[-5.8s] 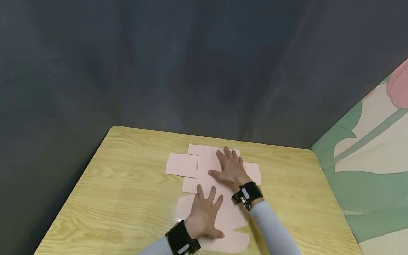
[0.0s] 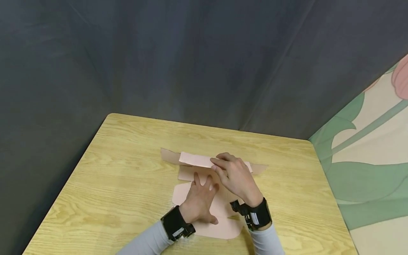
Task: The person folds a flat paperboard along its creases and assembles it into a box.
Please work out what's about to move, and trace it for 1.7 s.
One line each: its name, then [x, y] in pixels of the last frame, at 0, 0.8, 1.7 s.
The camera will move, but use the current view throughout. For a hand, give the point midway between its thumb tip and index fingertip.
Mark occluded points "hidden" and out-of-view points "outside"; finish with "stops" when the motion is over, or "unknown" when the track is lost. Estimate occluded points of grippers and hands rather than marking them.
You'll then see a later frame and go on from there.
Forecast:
left hand: [222, 204] [223, 201] [202, 166]

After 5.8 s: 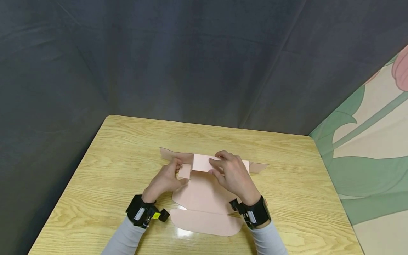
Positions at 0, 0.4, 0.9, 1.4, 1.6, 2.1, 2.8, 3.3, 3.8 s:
left hand: [189, 171] [189, 170] [190, 167] [193, 166] [194, 167] [195, 167] [192, 166] [179, 152] [175, 156]

